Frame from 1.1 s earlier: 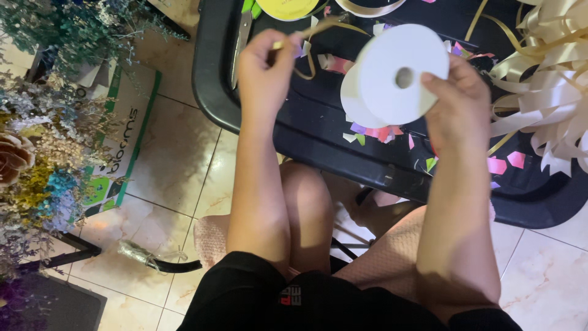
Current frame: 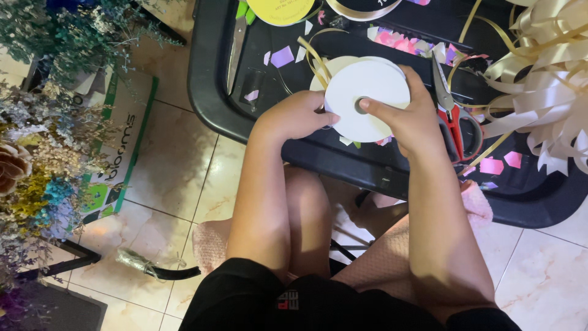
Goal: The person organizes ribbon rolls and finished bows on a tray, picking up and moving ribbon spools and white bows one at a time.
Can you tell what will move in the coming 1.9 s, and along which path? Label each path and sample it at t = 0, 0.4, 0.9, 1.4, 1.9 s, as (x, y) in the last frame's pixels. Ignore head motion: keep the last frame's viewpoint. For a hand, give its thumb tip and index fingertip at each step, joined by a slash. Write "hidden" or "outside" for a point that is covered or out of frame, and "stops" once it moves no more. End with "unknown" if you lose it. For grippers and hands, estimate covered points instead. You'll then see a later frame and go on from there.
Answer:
white ribbon spool: (367, 100) (364, 106) (494, 15) outside outside
off-white ribbon spool: (334, 78) (335, 80) (441, 8) hidden hidden
thin gold ribbon strip: (315, 60) (317, 54) (325, 74) (263, 49) (258, 42)
left hand: (335, 117)/(337, 111) (339, 123)/(327, 115) (318, 57)/(308, 66) (266, 44)/(246, 46) (278, 56)/(259, 51)
right hand: (364, 103)/(386, 71) (368, 108)/(369, 95) (501, 14)/(495, 5) outside outside

